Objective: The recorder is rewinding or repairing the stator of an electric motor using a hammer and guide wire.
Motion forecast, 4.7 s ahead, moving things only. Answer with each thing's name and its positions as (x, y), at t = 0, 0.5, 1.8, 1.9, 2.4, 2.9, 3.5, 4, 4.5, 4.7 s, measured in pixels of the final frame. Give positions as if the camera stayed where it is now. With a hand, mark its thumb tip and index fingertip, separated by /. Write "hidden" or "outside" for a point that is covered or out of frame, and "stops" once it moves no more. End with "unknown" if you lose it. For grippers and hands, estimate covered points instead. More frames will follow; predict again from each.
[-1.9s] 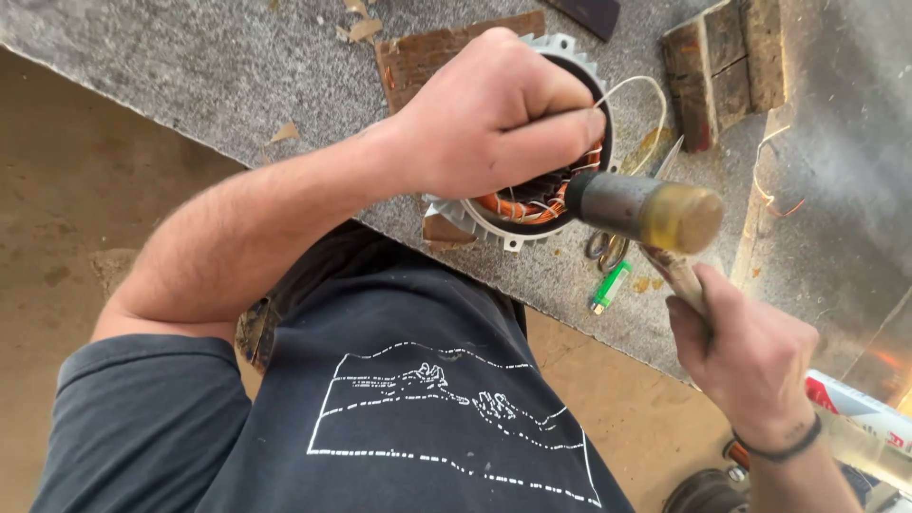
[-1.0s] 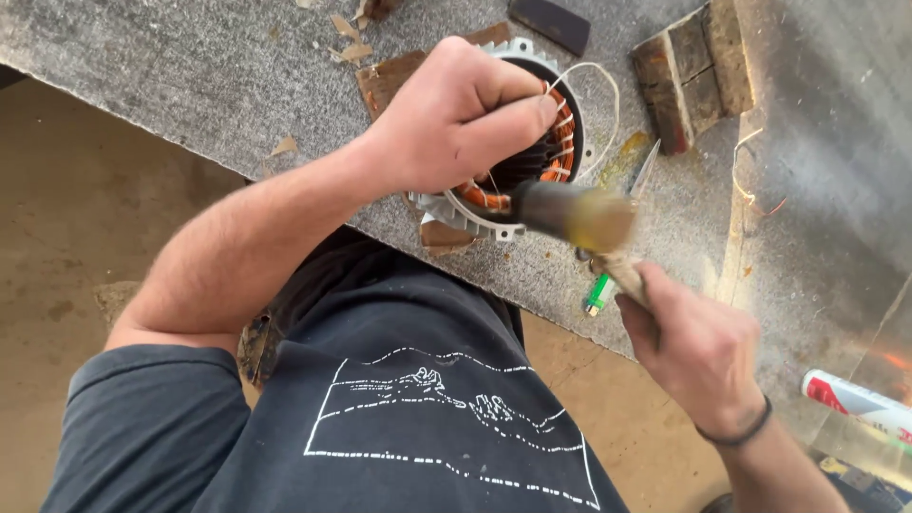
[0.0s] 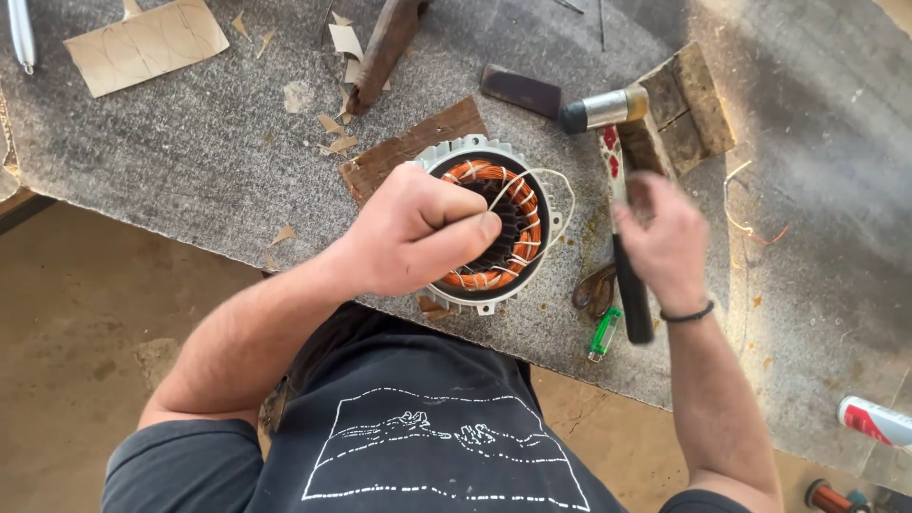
soft-faced mallet with black grip: (620, 207) (588, 190) stops
flat dark wedge tool: (520, 90) (497, 90) (563, 270) (556, 262) (518, 261) (518, 260) (544, 249) (540, 251) (529, 261) (524, 266)
motor stator with copper windings: (477, 225) (477, 225) (475, 207) (473, 205) (474, 193) (483, 201) (494, 210) (499, 213) stops
white lacing string: (559, 175) (550, 166) (532, 159) (529, 159) (528, 160) (540, 156) (561, 158) (567, 159) (560, 170) (560, 167)
left hand: (490, 223)/(440, 247) (488, 219)/(441, 239) (493, 211)/(451, 229) (491, 210)/(452, 230) (492, 216)/(459, 231) (504, 203)/(463, 221) (505, 200)/(461, 226) (502, 201)/(451, 230) (499, 207)/(447, 232) (507, 209)/(458, 231)
right hand: (613, 205)/(631, 184) (513, 124)/(518, 83) (625, 285)/(575, 263) (618, 275)/(568, 254) (507, 281)/(534, 257) (517, 289)/(561, 274) (550, 275)/(576, 239) (537, 274)/(559, 241) (563, 289)/(553, 272) (528, 299)/(556, 282)

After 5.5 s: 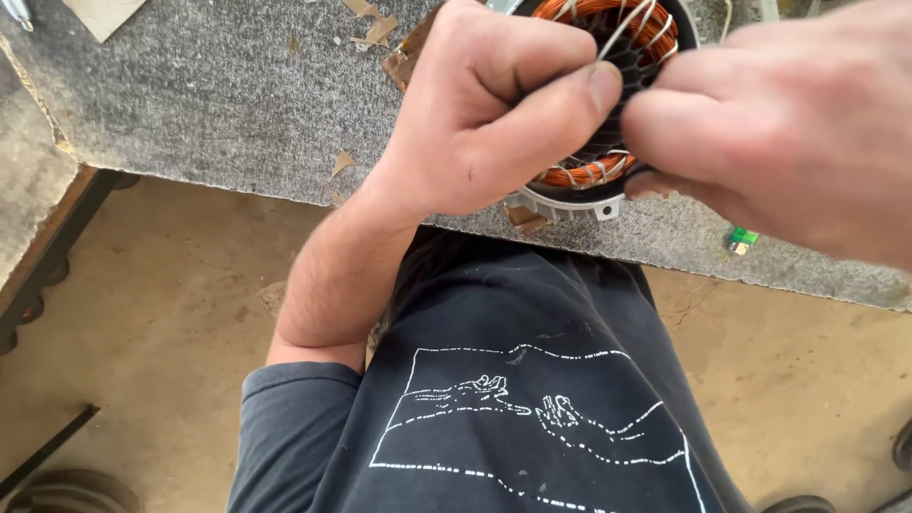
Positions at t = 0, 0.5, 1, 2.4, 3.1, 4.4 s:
flat dark wedge tool: (634, 171) (747, 95) (667, 143) outside stops
motor stator with copper windings: (591, 97) (591, 85) (601, 58) (390, 138) (390, 138) (410, 126)
white lacing string: (627, 21) (721, 7) (701, 3) (754, 17) (798, 12) (611, 193)
left hand: (611, 75)/(531, 133) (582, 47)/(510, 119) (586, 127)/(496, 154) (682, 188)/(623, 187) (630, 147)/(583, 106) (552, 195)/(489, 175)
right hand: (641, 191)/(669, 143) (732, 97)/(759, 41) (685, 113)/(713, 104) (721, 125)/(783, 77) outside/(867, 70) (847, 210)/(810, 115)

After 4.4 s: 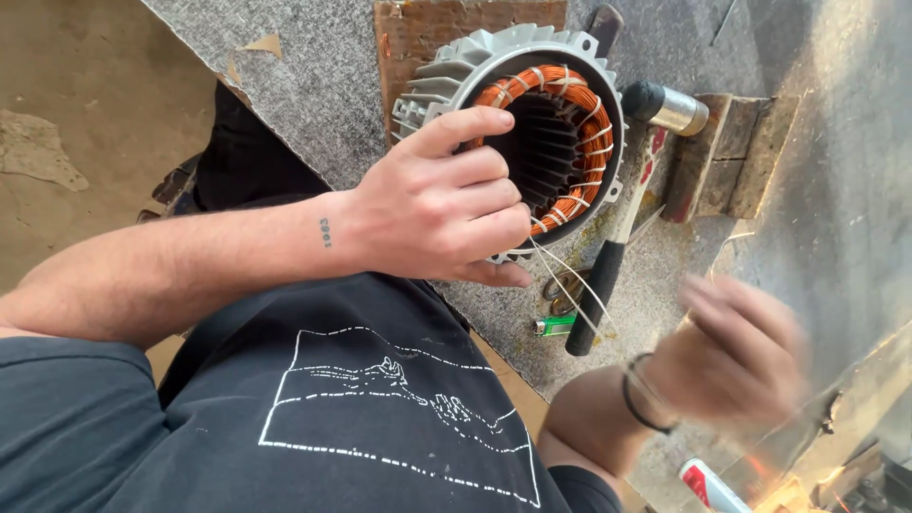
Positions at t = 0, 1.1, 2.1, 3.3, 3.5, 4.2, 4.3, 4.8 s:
motor stator with copper windings: (530, 150) (525, 117) (593, 159) (609, 177) (612, 173) (631, 174) (622, 169) (632, 166)
white lacing string: (577, 285) (560, 282) (540, 242) (671, 335) (637, 321) (593, 303) (589, 311) (631, 346)
left hand: (530, 263)/(491, 219) (538, 256)/(503, 221) (533, 255)/(528, 218) (548, 244)/(553, 213) (551, 240)/(553, 212) (557, 248)/(557, 189) (566, 241)/(555, 186) (568, 228)/(565, 185)
right hand: (718, 366)/(711, 301) (595, 274)/(604, 255) (538, 256)/(572, 209) (810, 235)/(701, 228) (798, 230)/(676, 251) (757, 284)/(668, 266) (762, 306)/(646, 318) (725, 499)/(587, 418)

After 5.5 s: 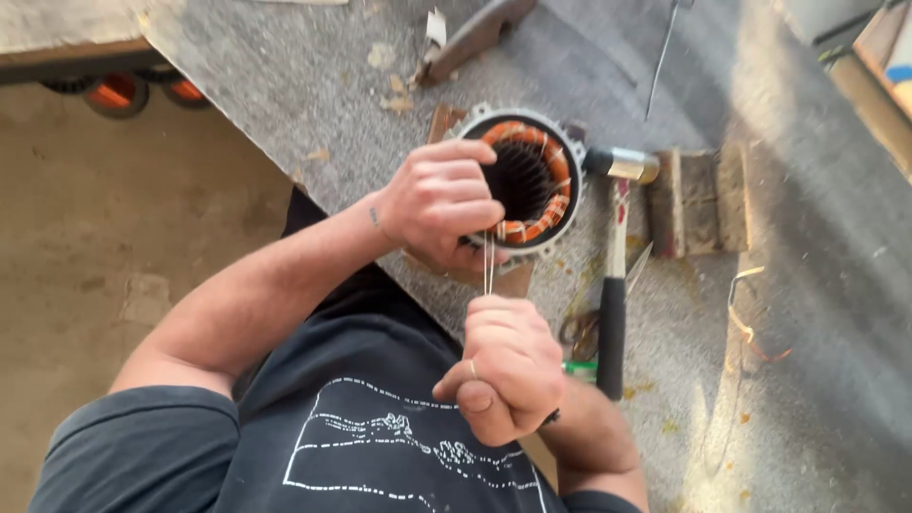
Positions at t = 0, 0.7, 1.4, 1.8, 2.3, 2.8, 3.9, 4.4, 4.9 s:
motor stator with copper windings: (516, 182) (524, 184) (527, 175) (517, 182) (513, 172) (508, 171) (500, 161) (503, 155) (505, 166)
white lacing string: (489, 271) (488, 277) (507, 268) (513, 260) (485, 266) (512, 315) (480, 300) (473, 287) (477, 286)
left hand: (508, 254)/(481, 222) (519, 258)/(485, 222) (524, 254)/(502, 209) (495, 272)/(497, 218) (488, 261)/(487, 207) (482, 252)/(483, 208) stops
right hand: (476, 373)/(458, 391) (480, 391)/(476, 391) (514, 399)/(510, 380) (516, 424)/(511, 389) (444, 416)/(452, 381) (512, 426)/(522, 395) (511, 221)/(510, 201) (488, 218)/(504, 202) (514, 230)/(506, 207)

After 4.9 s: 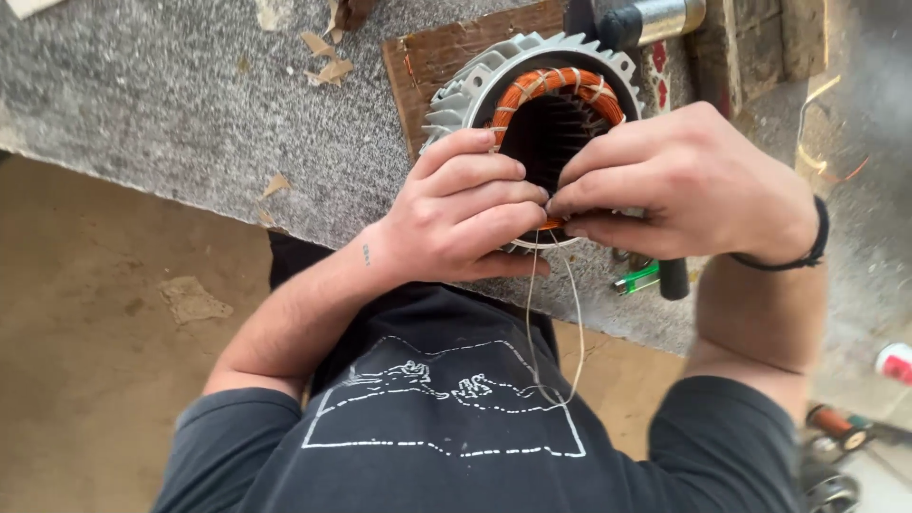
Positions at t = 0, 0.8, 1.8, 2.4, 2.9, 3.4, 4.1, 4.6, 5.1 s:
motor stator with copper windings: (549, 143) (545, 147) (531, 167) (545, 159) (543, 189) (403, 66) (391, 6) (432, 53) outside
white lacing string: (563, 335) (566, 334) (470, 291) stops
left hand: (540, 255)/(534, 208) (545, 260)/(526, 212) (511, 272)/(523, 236) (512, 258)/(531, 216) (496, 272)/(524, 239) (385, 191)/(392, 137) (379, 117)/(367, 66) (413, 141)/(408, 99) (408, 35)/outside
right hand: (581, 231)/(566, 210) (571, 232)/(566, 214) (569, 275)/(581, 277) (597, 259)/(603, 258) (566, 244)/(573, 245) (498, 232)/(509, 231) (519, 213)/(529, 212) (526, 227)/(538, 229) (549, 181)/(557, 185)

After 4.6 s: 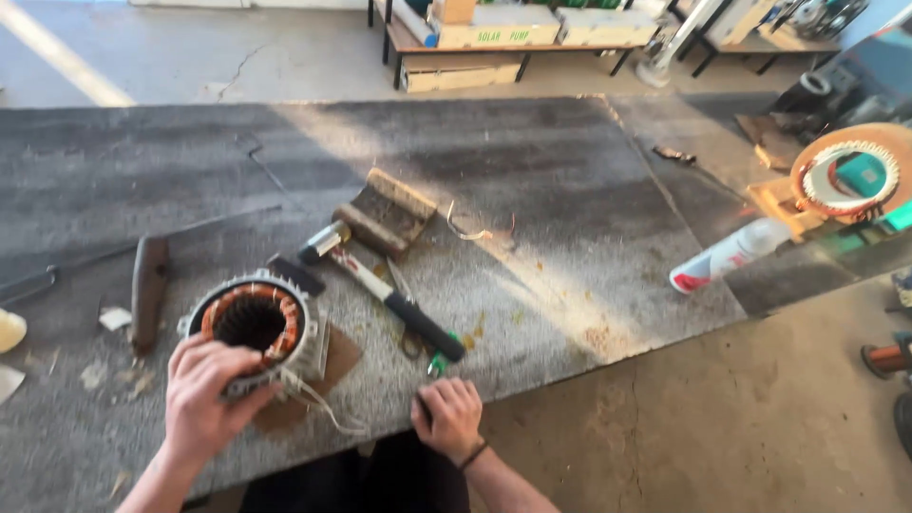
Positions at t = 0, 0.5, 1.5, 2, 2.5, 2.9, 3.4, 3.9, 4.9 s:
motor stator with copper windings: (256, 335) (225, 301) hidden hidden (259, 322) (305, 310) (305, 321) (306, 320) (299, 322)
white lacing string: (325, 406) (325, 406) (325, 406) (325, 406) (325, 406) (325, 406) (334, 358) (333, 373) (309, 357)
left hand: (275, 384)/(254, 361) (241, 336)/(216, 314) unknown
right hand: (415, 402)/(423, 397) (392, 360)/(398, 358) (372, 434)/(374, 412) (469, 487)/(471, 461) (540, 413)/(546, 388) (357, 336)/(360, 322) (326, 345)/(317, 329) (337, 344)/(328, 338) (320, 342)/(319, 337)

